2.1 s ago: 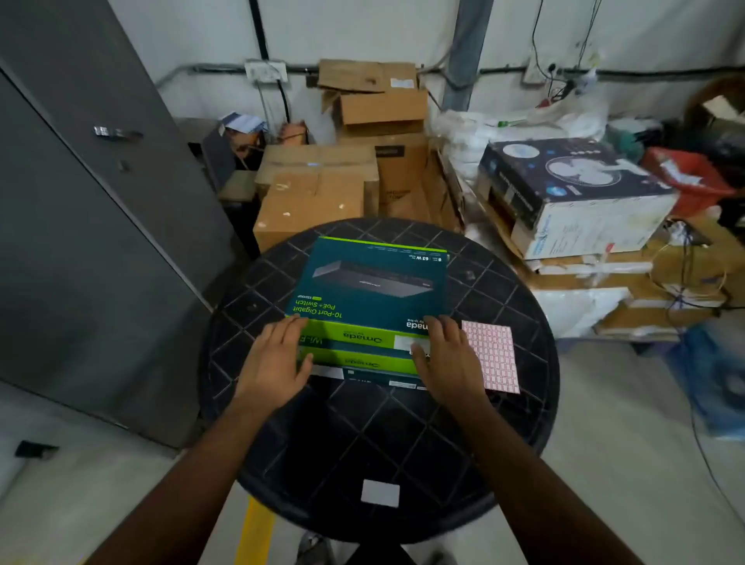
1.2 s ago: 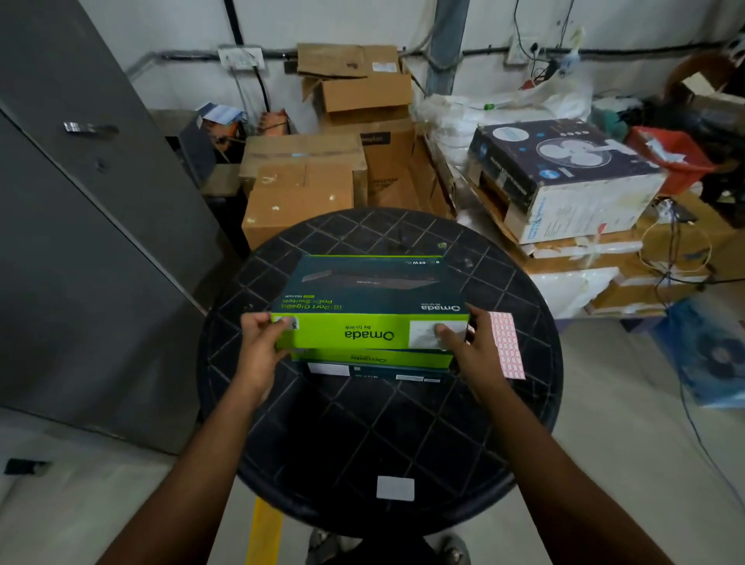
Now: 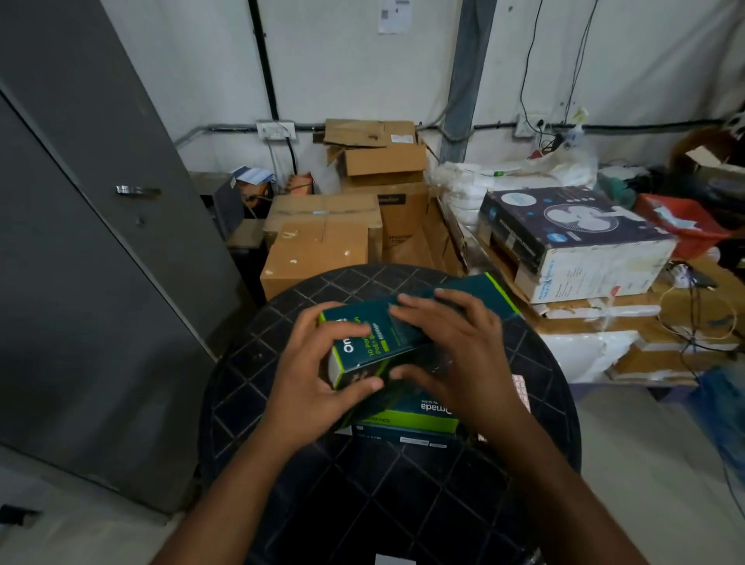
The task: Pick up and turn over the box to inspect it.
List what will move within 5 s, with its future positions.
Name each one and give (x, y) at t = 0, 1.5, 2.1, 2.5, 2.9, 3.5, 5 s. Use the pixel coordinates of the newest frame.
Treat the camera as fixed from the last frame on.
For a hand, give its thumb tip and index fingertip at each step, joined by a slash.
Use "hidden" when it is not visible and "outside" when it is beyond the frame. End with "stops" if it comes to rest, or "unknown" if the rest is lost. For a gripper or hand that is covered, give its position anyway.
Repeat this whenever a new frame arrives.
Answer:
teal Omada PoE switch box: (402, 344) (359, 342) (326, 333) (341, 324) (372, 310) (495, 293) (501, 294)
sheet of red-bordered stickers: (518, 396) (518, 396) (518, 396) (518, 396) (518, 396) (508, 403) (503, 449)
left hand: (385, 378)/(366, 321) (304, 332)/(305, 320) (297, 328)/(300, 323) (308, 323)/(307, 313) (327, 315)/(311, 305) (419, 303)/(406, 293) (427, 303)/(410, 291)
right hand: (389, 372)/(398, 303) (423, 311)/(427, 305) (352, 320)/(354, 317) (441, 305)/(443, 297) (500, 344)/(500, 337) (504, 449)/(492, 423) (495, 449)/(520, 418)

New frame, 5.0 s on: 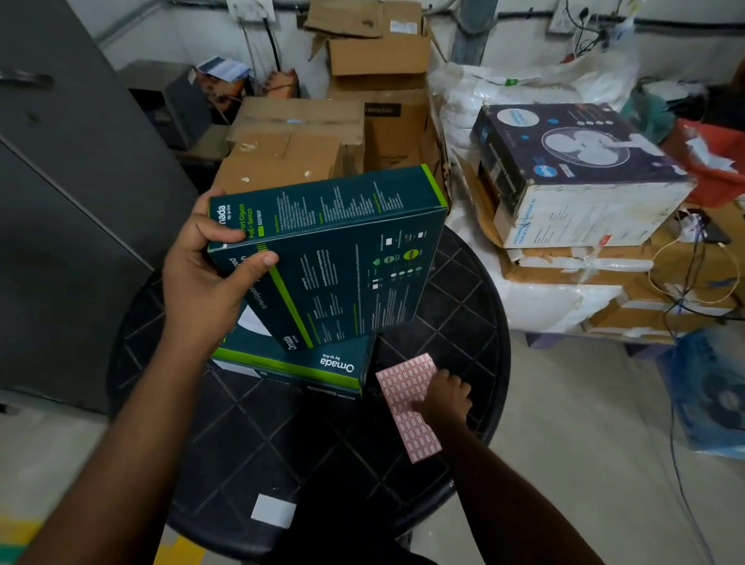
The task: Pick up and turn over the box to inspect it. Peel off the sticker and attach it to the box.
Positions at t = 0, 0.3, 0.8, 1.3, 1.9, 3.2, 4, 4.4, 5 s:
teal Omada PoE switch box: (334, 256) (331, 258) (293, 248) (323, 263) stops
sheet of red-bordered stickers: (414, 405) (409, 421) (387, 297) (314, 263) (292, 275) (282, 264) (276, 279) (275, 268) (338, 300)
small red-bordered sticker: hidden hidden hidden hidden hidden hidden (252, 211) (231, 187) (238, 193)
left hand: (273, 255)/(244, 238) (270, 254)/(243, 237) (263, 237)/(281, 217) (241, 211)/(258, 228) (243, 205)/(256, 213) (236, 199)/(253, 209) (250, 205)/(253, 210) (228, 196)/(240, 213) (225, 189)/(239, 210)
right hand: (405, 406)/(442, 376) (421, 387)/(420, 386) (366, 234)/(351, 226) (289, 188)/(288, 184) (258, 195)/(237, 167) (271, 188)/(265, 191) (255, 209)/(244, 208) (273, 197)/(266, 204) (370, 225)/(366, 243)

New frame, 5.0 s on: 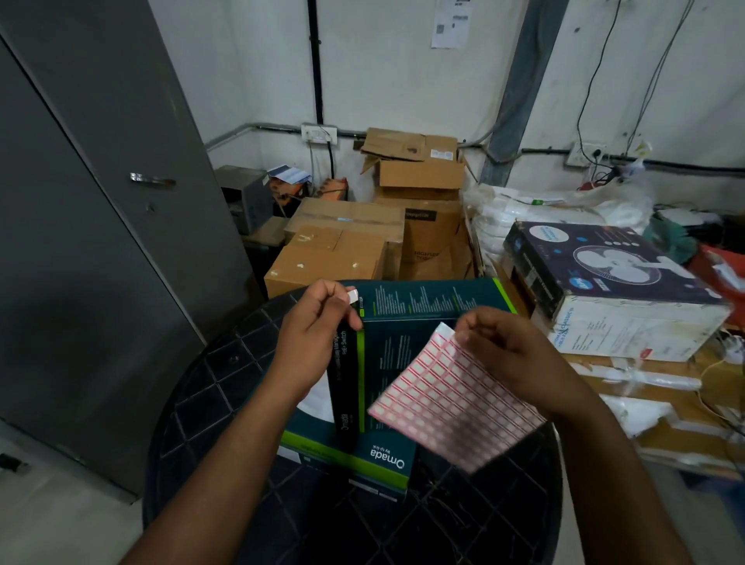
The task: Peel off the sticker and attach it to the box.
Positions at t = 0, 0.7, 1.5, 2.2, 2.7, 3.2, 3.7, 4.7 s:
sheet of red-bordered stickers: (456, 400) (464, 510) (441, 498) (446, 494) (467, 478) (452, 486) stops
small red-bordered sticker: (353, 296) (356, 314) (359, 312) (360, 313) (360, 308) (360, 314) hidden hidden
left hand: (343, 291)/(351, 309) (343, 311)/(352, 324) (348, 309)/(353, 323) (349, 311)/(355, 324) (347, 306)/(354, 318) (350, 311)/(355, 324) (347, 315)/(357, 323) (334, 303)/(358, 302)
right hand: (460, 332)/(457, 347) (486, 468)/(480, 481) (473, 438)/(476, 443) (394, 538)/(425, 491) (483, 504)/(482, 505) (510, 457)/(515, 463) (355, 320)/(360, 308) (382, 295)/(380, 293)

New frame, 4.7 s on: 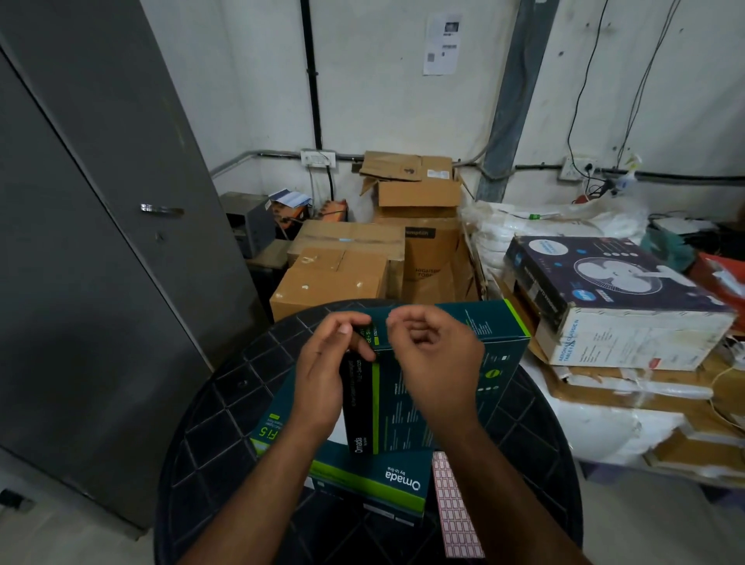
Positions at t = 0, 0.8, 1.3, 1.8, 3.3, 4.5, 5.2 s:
small red-bordered sticker: hidden hidden (440, 326) (431, 321) (427, 317) (423, 319) (429, 324)
left hand: (349, 325)/(371, 322) (412, 338)/(403, 313) (430, 337)/(430, 308) (430, 325)/(425, 303) (430, 319)/(426, 299) (428, 321)/(419, 296) (432, 322)/(427, 319)
right hand: (396, 315)/(394, 313) (459, 306)/(457, 305) (438, 327)/(437, 329) (434, 317)/(432, 322) (434, 312)/(432, 315) (436, 319)/(419, 301) (436, 321)/(433, 317)

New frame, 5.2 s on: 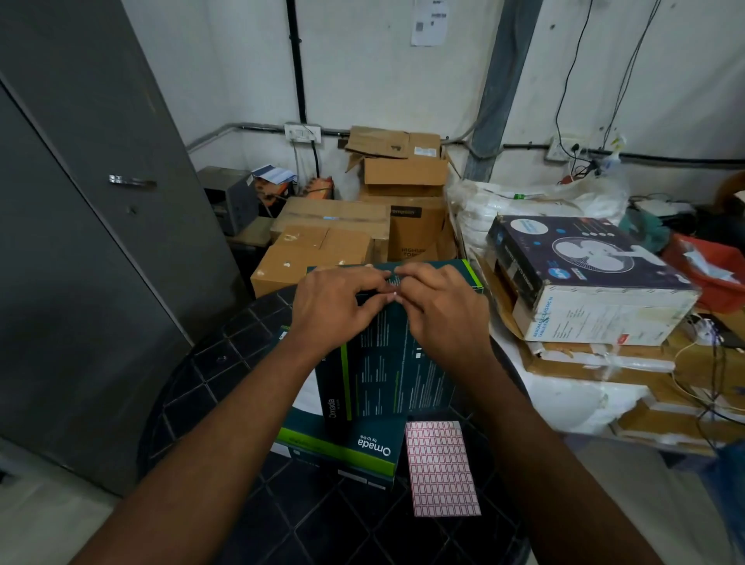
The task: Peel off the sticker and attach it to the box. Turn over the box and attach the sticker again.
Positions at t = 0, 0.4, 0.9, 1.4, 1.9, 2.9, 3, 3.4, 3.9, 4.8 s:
teal Omada PoE switch box: (388, 344) (392, 343) (389, 337) (390, 336) (391, 336) (315, 343) (300, 334) (326, 315) (333, 319) (326, 345)
left hand: (396, 293)/(393, 291) (385, 303)/(385, 274) (356, 294)/(356, 273) (337, 302)/(337, 278) (324, 299)/(331, 279) (363, 334)/(373, 261) (347, 319)/(352, 254) (252, 298)/(241, 259) (260, 340)/(262, 295) (314, 321)/(322, 275)
right hand: (402, 292)/(399, 289) (409, 289)/(406, 277) (418, 280)/(416, 273) (438, 297)/(440, 272) (456, 297)/(452, 278) (373, 331)/(394, 297) (356, 370)/(380, 321) (390, 359)/(419, 319) (401, 326)/(424, 278) (334, 321)/(333, 282)

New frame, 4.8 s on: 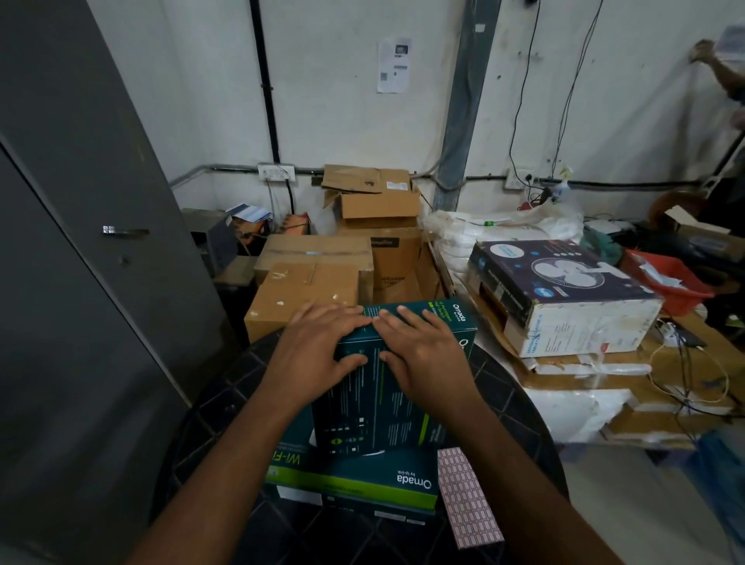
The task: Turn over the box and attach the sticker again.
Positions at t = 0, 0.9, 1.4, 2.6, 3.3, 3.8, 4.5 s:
teal Omada PoE switch box: (382, 382) (377, 385) (390, 385) (410, 383) (393, 381) (352, 392) (352, 392)
sheet of red-bordered stickers: (469, 497) (469, 497) (469, 497) (474, 521) (515, 364) (400, 360) (398, 368)
left hand: (367, 360)/(370, 315) (369, 342)/(367, 334) (365, 345)/(363, 335) (369, 346)/(360, 342) (380, 332)/(383, 331) (361, 281)/(379, 294) (370, 299)/(382, 306)
right hand: (384, 358)/(380, 320) (403, 342)/(403, 328) (458, 340)/(461, 325) (482, 564)/(517, 533) (526, 376)/(541, 370) (434, 368)/(438, 359) (399, 304)/(398, 297)

